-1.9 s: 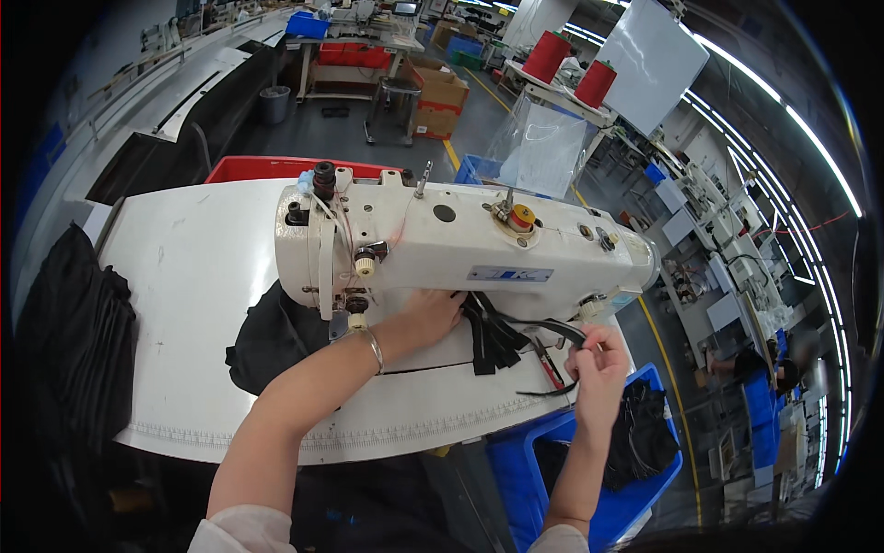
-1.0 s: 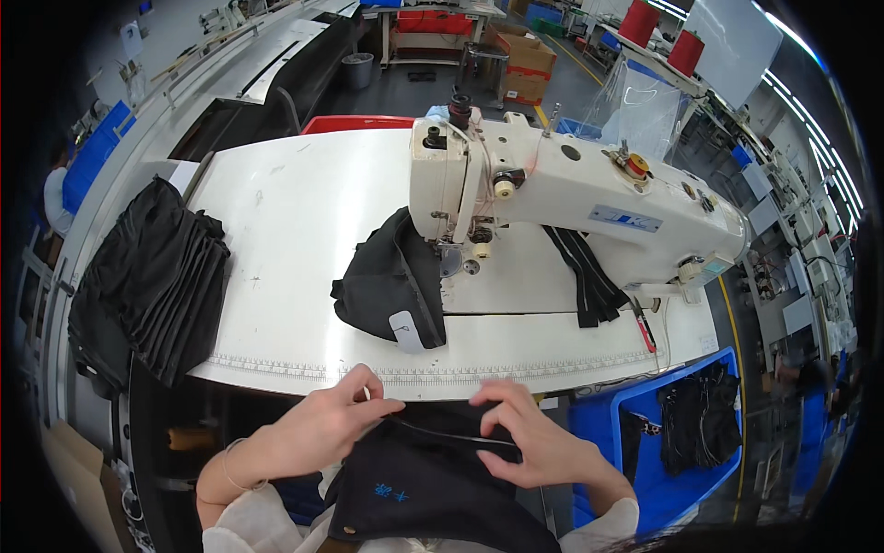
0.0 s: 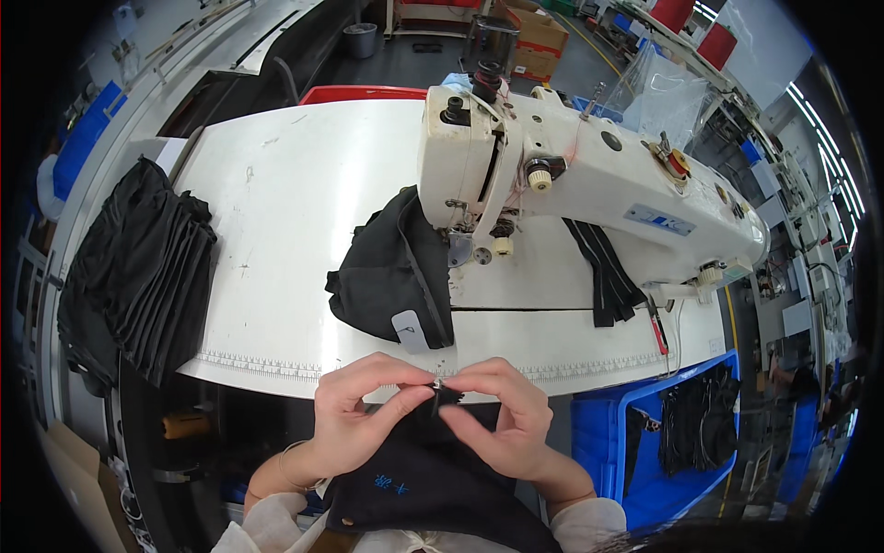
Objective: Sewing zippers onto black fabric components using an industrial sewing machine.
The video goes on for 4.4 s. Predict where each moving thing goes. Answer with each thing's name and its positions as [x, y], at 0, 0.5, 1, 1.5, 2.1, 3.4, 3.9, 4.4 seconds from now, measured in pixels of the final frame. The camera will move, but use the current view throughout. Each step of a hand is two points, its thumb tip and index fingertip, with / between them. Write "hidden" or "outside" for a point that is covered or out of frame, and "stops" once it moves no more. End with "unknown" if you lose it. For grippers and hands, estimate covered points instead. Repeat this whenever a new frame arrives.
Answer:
black zipper: [441, 395] [441, 421] [440, 466] [475, 431] [443, 343] [438, 343] stops
black fabric piece with labels: [394, 274] [394, 274] [394, 274] [389, 274] [358, 225] [330, 232] stops
left hand: [421, 393]/[428, 379] [201, 365]/[192, 348] [426, 467]/[429, 462] [435, 359]/[450, 343] [387, 292]/[392, 268] [400, 308]/[425, 279] stops
right hand: [455, 404]/[449, 384] [676, 395]/[673, 391] [420, 485]/[409, 460] [487, 426]/[465, 409] [467, 307]/[461, 292] [452, 335]/[435, 310] [446, 346]/[431, 313] [451, 341]/[431, 316]

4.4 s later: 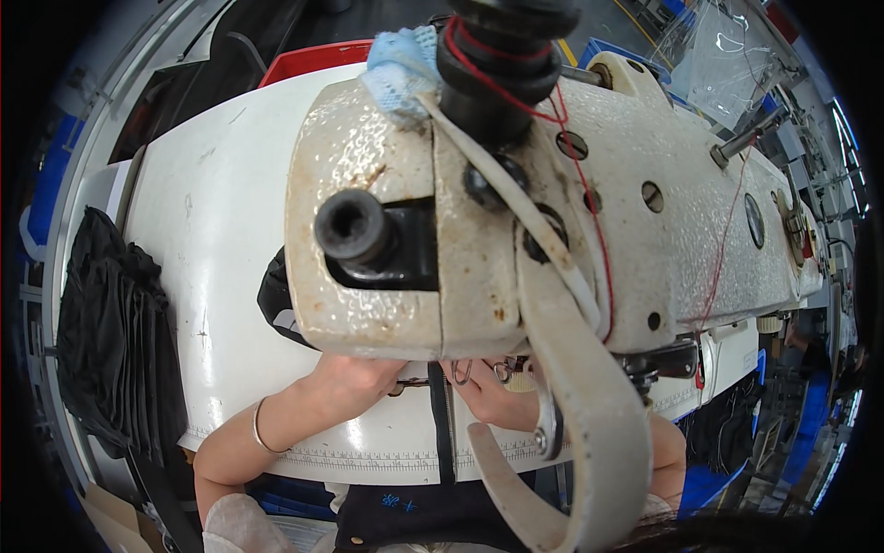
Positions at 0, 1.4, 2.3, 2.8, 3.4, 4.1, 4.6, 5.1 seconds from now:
black zipper: [439, 408] [441, 397] [445, 389] [441, 392] [441, 425] [441, 423] [442, 380] [448, 406]
black fabric piece with labels: [279, 297] [303, 289] [305, 284] [321, 308] [323, 357] [318, 365] [307, 297] [366, 379]
left hand: [390, 374]/[417, 343] [401, 360]/[421, 333] [413, 353]/[421, 333] [406, 374]/[406, 356] [414, 397]/[431, 375] [407, 399]/[425, 372] [397, 380]/[416, 355] [399, 476]/[393, 466]
right hand: [460, 384]/[433, 362] [479, 355]/[457, 340] [490, 343]/[471, 310] [463, 367]/[448, 355] [471, 412]/[454, 393] [468, 409]/[458, 393] [466, 405]/[447, 389] [446, 512]/[439, 462]

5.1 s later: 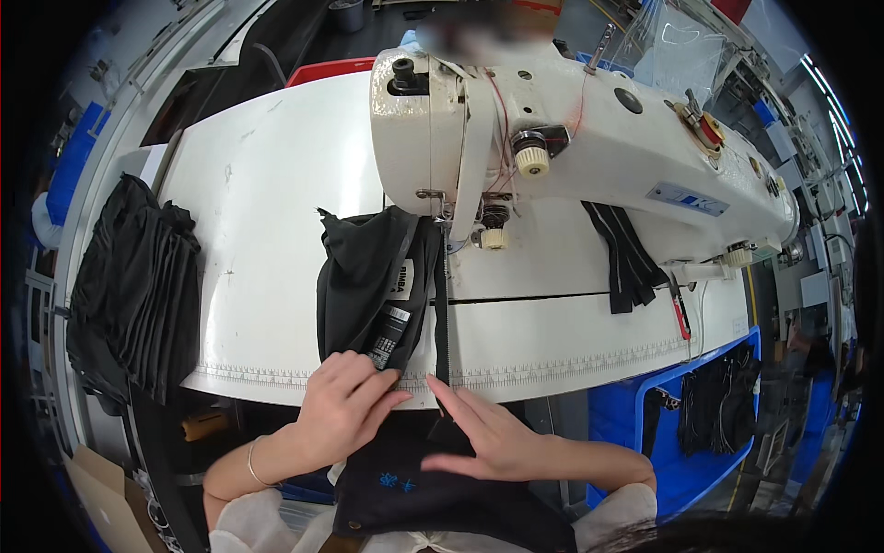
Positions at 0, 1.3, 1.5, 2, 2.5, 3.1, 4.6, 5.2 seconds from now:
black zipper: [442, 325] [439, 324] [442, 324] [442, 323] [444, 325] [444, 326] [442, 348] [448, 315]
black fabric piece with labels: [373, 288] [373, 300] [377, 296] [355, 237] [380, 302] [379, 303] [370, 289] [418, 314]
left hand: [395, 395]/[390, 378] [405, 413]/[428, 388] [409, 415]/[429, 386] [315, 226]/[323, 229] [419, 404]/[429, 387] [415, 411]/[434, 389] [418, 333]/[433, 308] [401, 295]/[420, 270]
right hand: [439, 441]/[433, 377] [466, 430]/[452, 404] [467, 430]/[453, 405] [469, 428]/[455, 402] [465, 432]/[454, 407] [466, 435]/[454, 410] [464, 369]/[455, 344] [477, 325]/[467, 314]

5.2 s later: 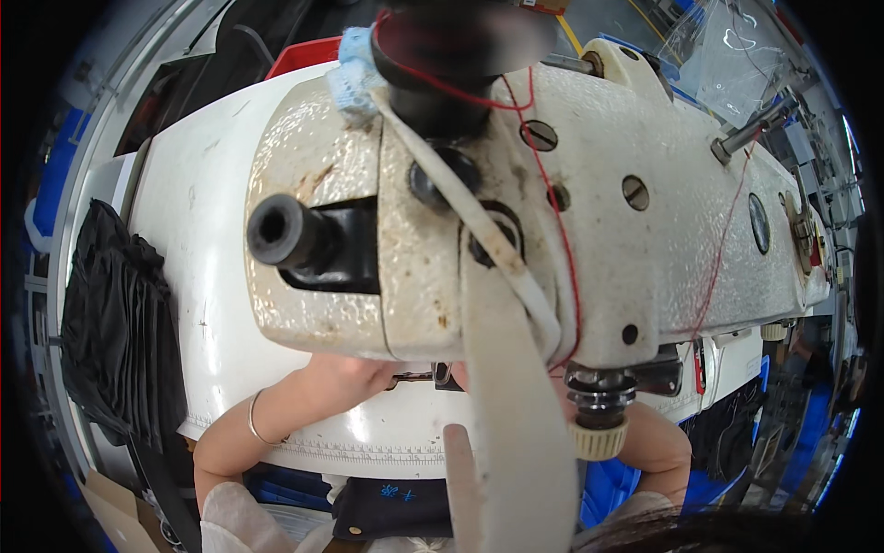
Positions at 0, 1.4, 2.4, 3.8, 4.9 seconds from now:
black zipper: [445, 376] [490, 446] [404, 414] [430, 386] [437, 446]
black fabric piece with labels: [412, 375] [378, 328] [272, 353] [270, 284] [260, 303]
left hand: [391, 353]/[413, 328] [388, 322]/[402, 304] [353, 400]/[343, 359] [370, 290]/[377, 269] [184, 265]/[211, 271]
right hand: [478, 381]/[466, 371] [473, 334]/[477, 328] [389, 335]/[379, 336] [459, 368]/[435, 343] [356, 318]/[357, 302]

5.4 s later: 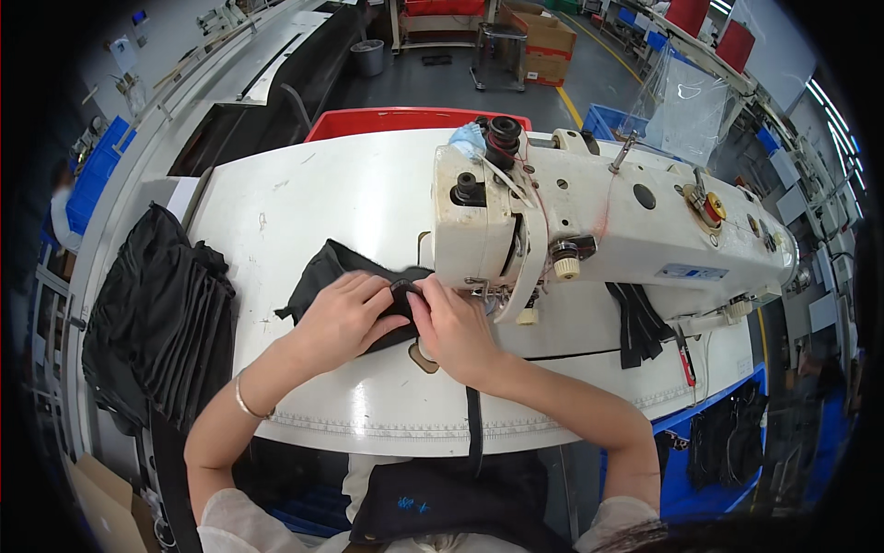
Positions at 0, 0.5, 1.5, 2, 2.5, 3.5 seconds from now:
black zipper: [474, 404] [474, 404] [474, 404] [474, 404] [463, 394] [461, 370]
black fabric piece with labels: [352, 288] [350, 278] [358, 288] [359, 292] [347, 299] [329, 311]
left hand: [397, 318]/[390, 296] [367, 321]/[371, 308] [373, 327]/[385, 299] [421, 325]/[419, 314] [442, 321]/[443, 302] [413, 356]/[431, 330]
right hand: [415, 301]/[419, 291] [409, 320]/[411, 294] [421, 318]/[419, 307] [385, 385]/[387, 345] [469, 417]/[447, 379] [484, 369]/[468, 351]

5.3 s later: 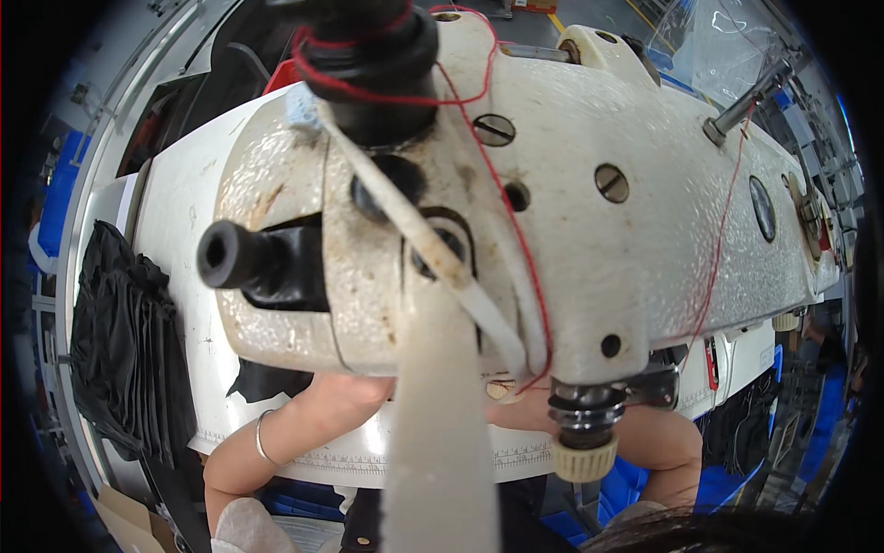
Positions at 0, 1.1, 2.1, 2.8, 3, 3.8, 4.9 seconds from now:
black zipper: hidden [434, 406] [430, 403] [435, 392] [433, 392] [434, 397] [433, 381]
black fabric piece with labels: [269, 379] [267, 320] [273, 311] [282, 299] [284, 298] [279, 326] [285, 323]
left hand: [392, 385]/[416, 358] [395, 354]/[411, 337] [392, 364]/[409, 344] [397, 346]/[403, 328] [394, 343]/[403, 323] [387, 360]/[404, 334] [396, 357]/[417, 333]
right hand: [462, 398]/[450, 385] [457, 373]/[439, 352] [470, 352]/[446, 330] [469, 371]/[446, 349] [479, 361]/[464, 344] [462, 385]/[461, 380] [471, 376]/[452, 359]

